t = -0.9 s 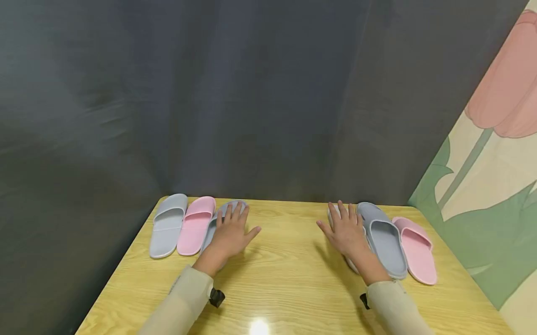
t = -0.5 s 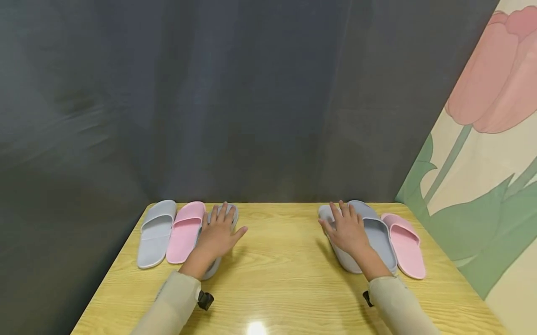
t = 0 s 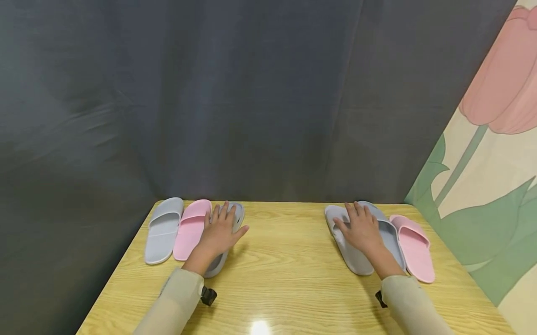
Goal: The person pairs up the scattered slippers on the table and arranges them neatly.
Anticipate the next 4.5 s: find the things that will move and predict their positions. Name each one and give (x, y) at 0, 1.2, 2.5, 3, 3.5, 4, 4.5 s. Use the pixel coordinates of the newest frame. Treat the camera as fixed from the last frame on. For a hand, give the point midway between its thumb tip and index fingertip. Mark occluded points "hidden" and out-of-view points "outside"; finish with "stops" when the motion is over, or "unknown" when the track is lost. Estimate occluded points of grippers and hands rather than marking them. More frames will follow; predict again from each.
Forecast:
blue-gray slipper: (383, 238) (383, 238) (377, 238) (377, 239) (376, 240) (377, 237) (370, 234)
right hand: (347, 211) (362, 211) (372, 214) (372, 215) (372, 215) (375, 211) (367, 206)

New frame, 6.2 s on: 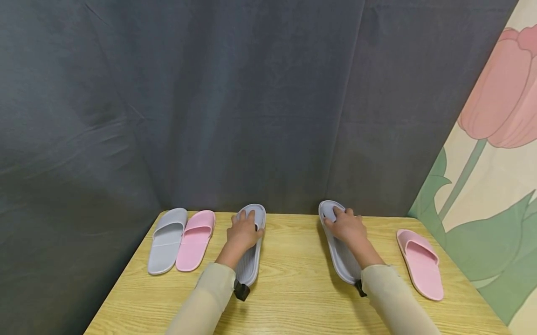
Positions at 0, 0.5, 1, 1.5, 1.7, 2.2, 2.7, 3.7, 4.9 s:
blue-gray slipper: (250, 244) (256, 243) (260, 244) (264, 246) (266, 245) (269, 247) (271, 247) (274, 249) (276, 249)
blue-gray slipper: (340, 241) (334, 241) (326, 242) (319, 243) (316, 244) (311, 246) (309, 247) (305, 249) (304, 249)
left hand: (264, 220) (270, 220) (275, 220) (278, 221) (280, 223) (282, 224) (284, 224) (288, 226) (290, 226)
right hand: (337, 213) (331, 213) (323, 215) (316, 216) (314, 218) (309, 219) (308, 220) (303, 221) (301, 221)

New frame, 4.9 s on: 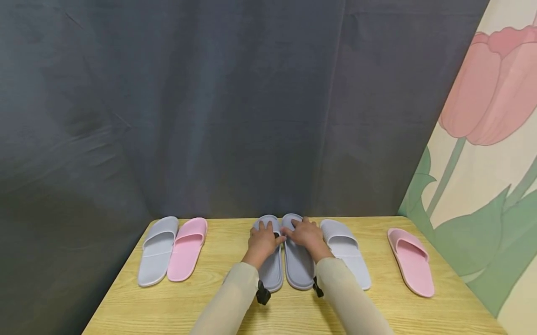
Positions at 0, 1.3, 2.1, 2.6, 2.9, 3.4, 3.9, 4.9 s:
left hand: (283, 229) (277, 227) (268, 227) (261, 226) (258, 226) (250, 226) (246, 226) unknown
right hand: (293, 224) (305, 219) (316, 217) (323, 217) (326, 218) (331, 219) (337, 219) (347, 221)

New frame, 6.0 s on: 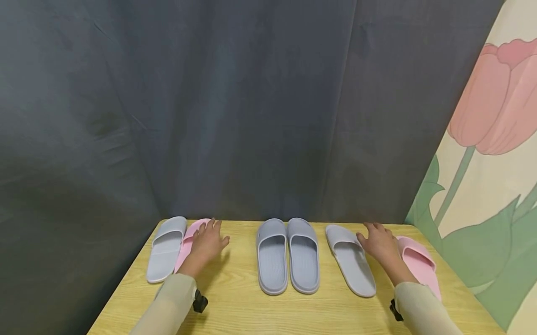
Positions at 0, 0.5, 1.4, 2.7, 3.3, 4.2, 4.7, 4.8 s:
left hand: (231, 229) (225, 231) (219, 232) stops
right hand: (368, 230) (375, 232) (386, 236) (411, 242) stops

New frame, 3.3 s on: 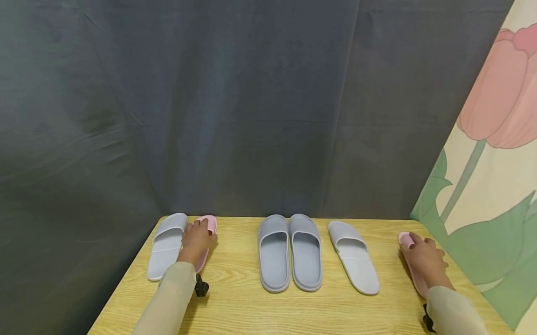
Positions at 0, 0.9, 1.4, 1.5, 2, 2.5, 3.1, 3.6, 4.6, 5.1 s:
pink slipper: (197, 246) (198, 246) (198, 245) (198, 245) (199, 244) (202, 241) (204, 241) (204, 242) (206, 244) (210, 244)
pink slipper: (422, 266) (422, 266) (422, 265) (422, 265) (420, 264) (412, 257) (405, 252) (397, 249) (382, 247) (374, 247)
left hand: (216, 228) (216, 227) (217, 228) (217, 229) (216, 225) (219, 221) (221, 219) (221, 220) (223, 220) (226, 221)
right hand: (414, 237) (414, 237) (413, 238) (414, 238) (412, 236) (405, 229) (398, 224) (391, 222) (375, 218) (368, 218)

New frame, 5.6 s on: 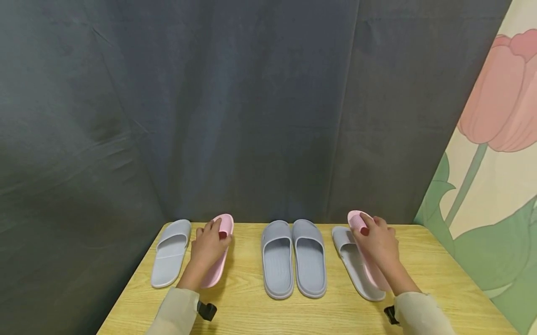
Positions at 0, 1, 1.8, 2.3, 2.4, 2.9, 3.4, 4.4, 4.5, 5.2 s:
pink slipper: (216, 250) (221, 252) (224, 253) (227, 254) (228, 254) (230, 253) (232, 254) stops
pink slipper: (371, 251) (360, 251) (349, 250) (341, 250) (340, 250) (333, 249) (327, 250) (314, 250) (313, 250) (305, 250)
left hand: (231, 227) (236, 227) (239, 229) (242, 229) (243, 229) (245, 229) stops
right hand: (365, 222) (355, 223) (344, 221) (336, 221) (335, 221) (330, 221) (323, 220) (309, 222) (308, 222) (301, 222)

